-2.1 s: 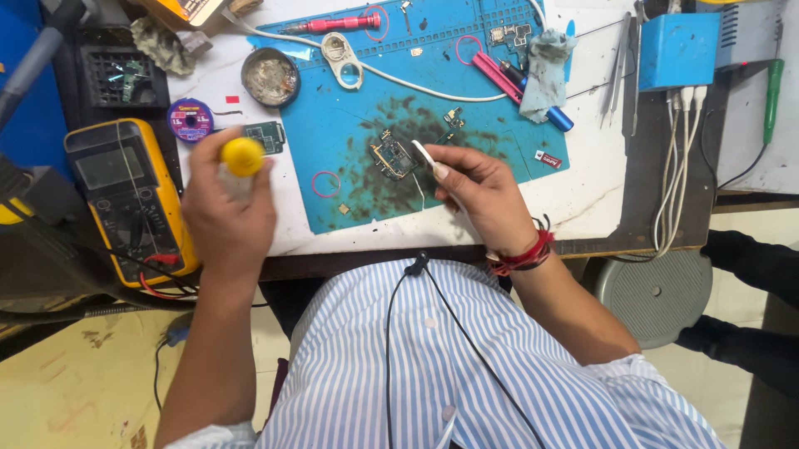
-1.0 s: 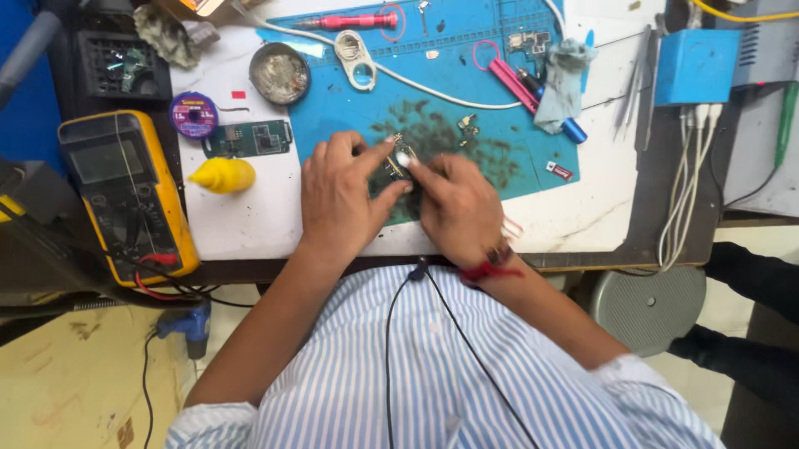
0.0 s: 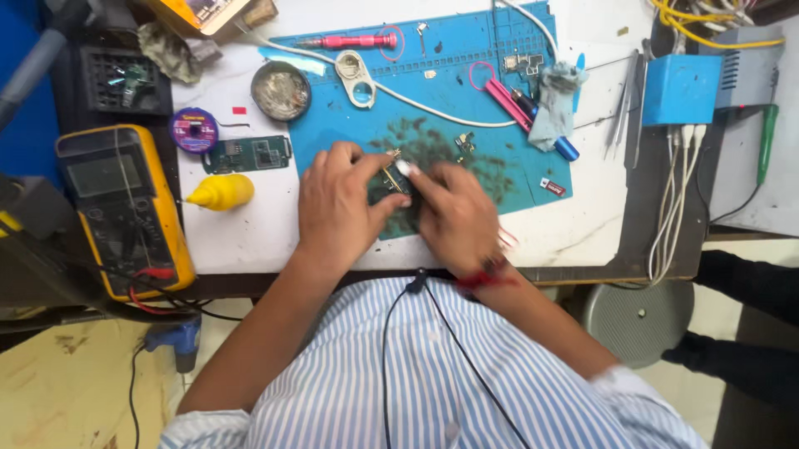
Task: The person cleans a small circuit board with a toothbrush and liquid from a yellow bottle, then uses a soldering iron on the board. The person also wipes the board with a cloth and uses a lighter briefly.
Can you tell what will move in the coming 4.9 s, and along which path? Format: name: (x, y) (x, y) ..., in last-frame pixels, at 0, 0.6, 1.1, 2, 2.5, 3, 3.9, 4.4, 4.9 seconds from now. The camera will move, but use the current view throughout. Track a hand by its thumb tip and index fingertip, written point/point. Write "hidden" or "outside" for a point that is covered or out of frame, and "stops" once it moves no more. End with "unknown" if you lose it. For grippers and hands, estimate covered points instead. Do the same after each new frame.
white and red toothbrush: (404, 168) (402, 165) (452, 169) (411, 167) (421, 173) (423, 174) (395, 179) (403, 170) (395, 173)
right hand: (425, 197)/(408, 166) (435, 204)/(414, 175) (470, 190)/(458, 170) (435, 175)/(412, 169) (447, 180)/(422, 173) (449, 182)/(423, 176) (431, 191)/(407, 182) (442, 181)/(417, 172) (436, 185)/(411, 178)

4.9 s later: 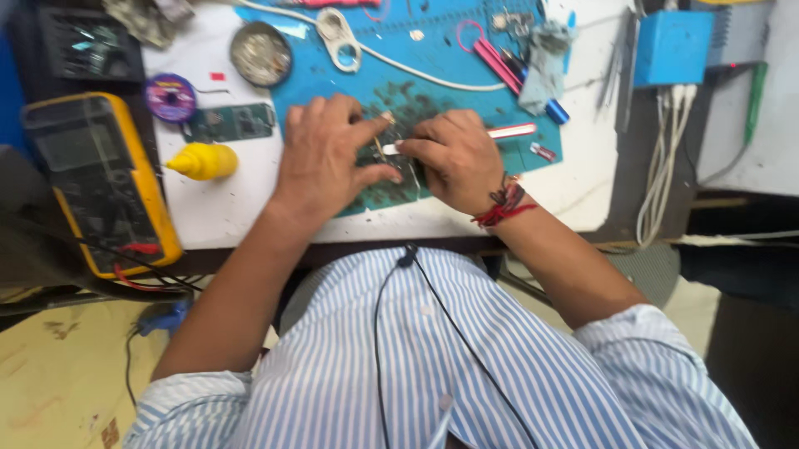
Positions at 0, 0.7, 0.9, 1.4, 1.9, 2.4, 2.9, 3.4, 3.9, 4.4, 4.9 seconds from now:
white and red toothbrush: (392, 148) (401, 196) (404, 209) (407, 216) (546, 85) (466, 171) (431, 161) (395, 151) (430, 153) (450, 183) (409, 158)
stained light blue cloth: (546, 67) (546, 67) (546, 67) (546, 67) (540, 56) (395, 163) (384, 182) (385, 174) (391, 181) (370, 176) (397, 142)
left hand: (401, 183)/(393, 123) (447, 212)/(406, 116) (459, 245)/(424, 109) (432, 254)/(404, 118) (360, 194)/(356, 177) (356, 85)/(384, 134) (357, 112)/(369, 158) (330, 93)/(347, 147) (284, 95)/(338, 122) (365, 188)/(352, 170) (395, 166)/(405, 148)
right hand: (433, 161)/(408, 153) (408, 182)/(399, 170) (409, 205)/(392, 196) (425, 218)/(409, 213) (535, 87)/(548, 69) (458, 159)/(431, 134) (399, 182)/(399, 180) (416, 169)/(423, 163) (439, 171)/(443, 163) (458, 159)/(446, 152) (425, 166)/(415, 161)

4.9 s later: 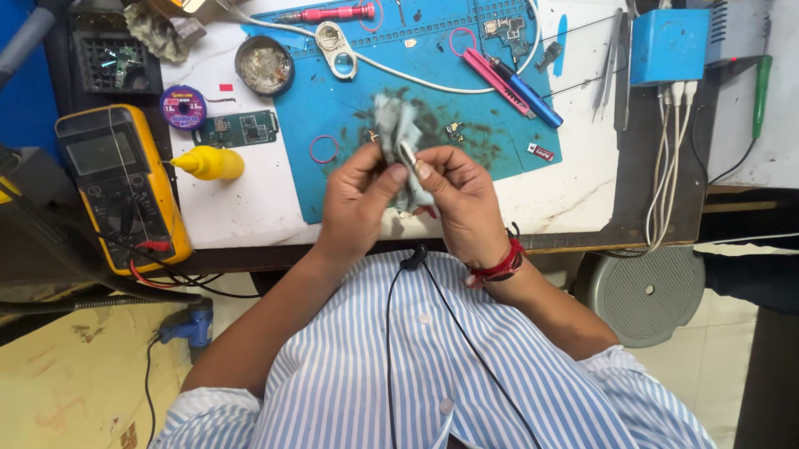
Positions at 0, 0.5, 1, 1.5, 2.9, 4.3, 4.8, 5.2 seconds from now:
yellow squeeze bottle: (210, 163) (210, 163) (210, 163) (210, 163) (210, 163) (334, 124) (333, 124) (192, 148)
white and red toothbrush: (411, 158) hidden hidden hidden (448, 153) (469, 141) (462, 144) (400, 161)
stained light blue cloth: (399, 143) (404, 157) (394, 155) (410, 159) (406, 46) (402, 51) stops
left hand: (396, 166)/(407, 149) (367, 137)/(414, 159) (383, 147)/(406, 136) (401, 152)/(424, 152) (383, 5)/outside (324, 119)/(331, 113) (315, 120)/(329, 110) (226, 152)/(184, 134)
right hand: (426, 166)/(418, 162) (401, 201)/(397, 217) (404, 196)/(405, 220) (422, 186)/(413, 204) (454, 184)/(451, 167) (472, 170)/(462, 158) (468, 175)/(457, 156) (435, 192)/(414, 165)

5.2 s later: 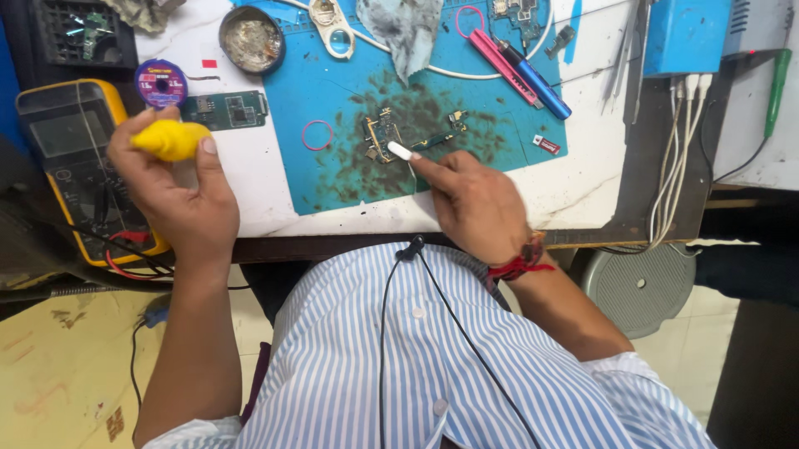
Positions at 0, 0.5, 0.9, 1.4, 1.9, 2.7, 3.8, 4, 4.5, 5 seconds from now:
white and red toothbrush: (401, 151) (411, 143) (415, 150) (407, 142) (402, 155) (434, 142) (406, 150) (405, 151) (408, 155) (406, 135)
left hand: (212, 140)/(165, 120) (232, 178)/(126, 165) (387, 175)/(369, 109) (390, 167)/(374, 94) (390, 167)/(375, 93) (391, 171)/(376, 100) (393, 171)/(390, 109) stops
right hand: (437, 184)/(415, 156) (447, 180)/(422, 152) (450, 182)/(423, 151) (444, 183)/(416, 157) (444, 182)/(420, 159) (462, 155)/(446, 136) (434, 159)/(416, 155) (436, 162)/(416, 156) (438, 151)/(419, 145) (438, 151)/(419, 144)

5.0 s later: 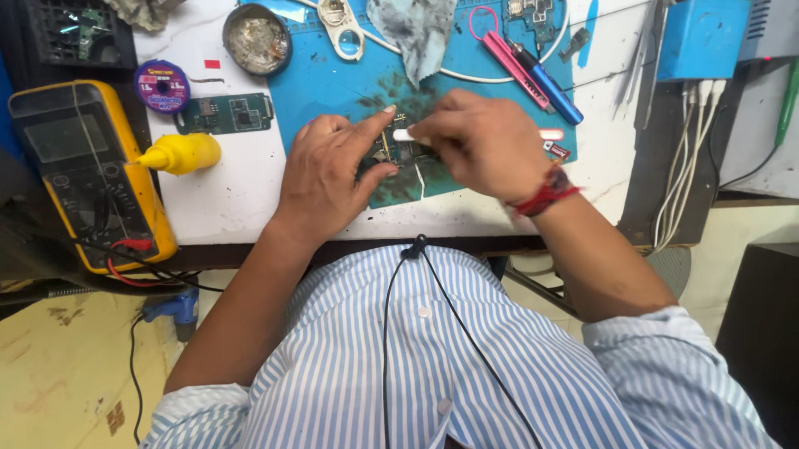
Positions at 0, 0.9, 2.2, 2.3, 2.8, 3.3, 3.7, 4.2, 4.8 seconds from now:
white and red toothbrush: (404, 135) (416, 148) (415, 159) (402, 162) (413, 160) (394, 161) (484, 151) (413, 153) (408, 154)
left hand: (393, 174)/(389, 109) (394, 173)/(388, 108) (397, 207)/(391, 137) (397, 207)/(391, 138) (398, 207)/(390, 137) (400, 209)/(390, 139) (402, 202)/(383, 148) (406, 201)/(386, 149) (403, 201)/(388, 152)
right hand: (438, 151)/(418, 145) (439, 153)/(420, 147) (441, 167)/(417, 161) (439, 170)/(413, 163) (443, 168)/(417, 160) (438, 172)/(411, 164) (499, 160)/(494, 151) (440, 170)/(430, 155) (434, 170)/(422, 161)

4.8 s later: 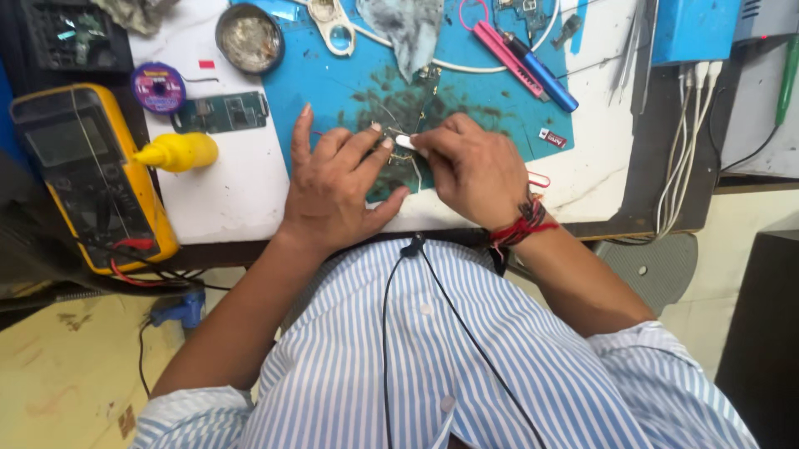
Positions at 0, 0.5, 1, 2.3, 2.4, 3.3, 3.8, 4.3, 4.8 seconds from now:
yellow squeeze bottle: (180, 151) (180, 151) (180, 151) (321, 130) (266, 124) (171, 140) stops
white and red toothbrush: (406, 142) (406, 146) (461, 125) (452, 131) (451, 132) (422, 147) (418, 142) (414, 134) (417, 125)
left hand: (403, 190)/(386, 141) (398, 188)/(384, 141) (346, 209)/(300, 183) (310, 145)/(313, 112) (280, 142)/(255, 105) (407, 202)/(379, 132) (406, 202)/(373, 128) (404, 201)/(371, 127) (406, 201)/(377, 133)
right hand: (433, 157)/(420, 148) (433, 162)/(423, 154) (472, 135)/(476, 125) (463, 141)/(467, 129) (461, 142)/(464, 129) (440, 163)/(422, 147) (435, 158)/(418, 144) (431, 150)/(413, 136) (436, 150)/(419, 133)

